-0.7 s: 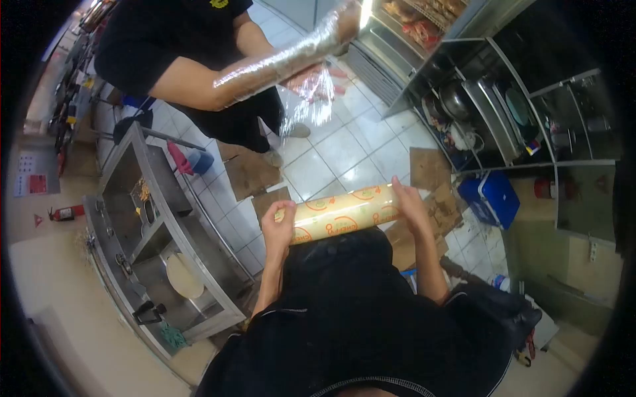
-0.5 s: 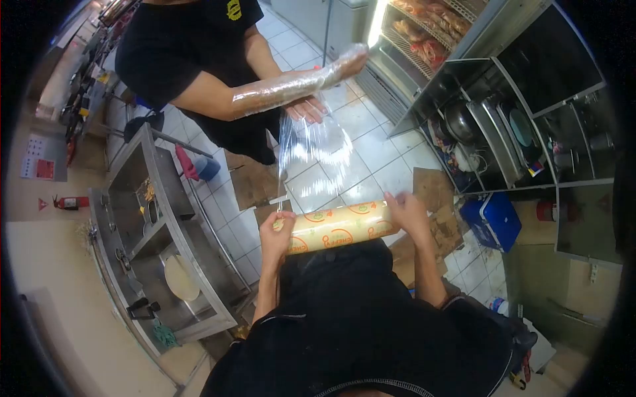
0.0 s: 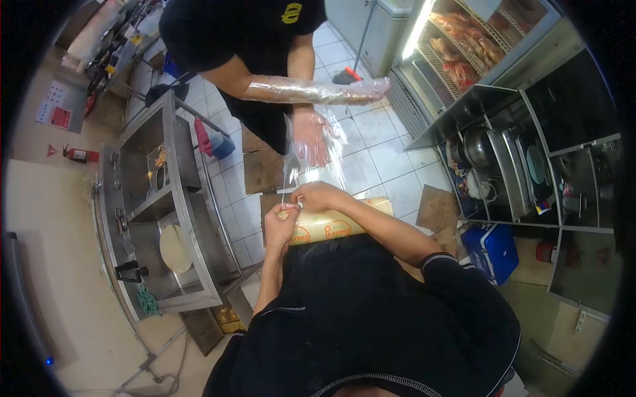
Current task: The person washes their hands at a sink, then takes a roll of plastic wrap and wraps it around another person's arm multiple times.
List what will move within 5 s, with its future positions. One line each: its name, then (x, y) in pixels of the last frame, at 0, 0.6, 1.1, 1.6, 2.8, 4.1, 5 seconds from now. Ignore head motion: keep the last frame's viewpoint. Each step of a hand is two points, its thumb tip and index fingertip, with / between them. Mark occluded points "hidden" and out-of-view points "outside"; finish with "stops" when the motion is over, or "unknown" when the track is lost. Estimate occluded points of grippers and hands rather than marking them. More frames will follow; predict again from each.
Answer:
roll of plastic wrap: (336, 221) (323, 221) (313, 213) (298, 203) (302, 199) (308, 3) outside
left hand: (297, 208)/(295, 209) (289, 208)/(285, 209) (284, 200)/(280, 201) (259, 201)/(256, 203) (259, 206)/(254, 207) (317, 5)/outside (278, 54)/(281, 59)
right hand: (299, 205)/(294, 202) (301, 204)/(298, 198) (295, 189)/(286, 188) (313, 178)/(308, 181) (336, 164)/(335, 174) outside/(335, 0) outside

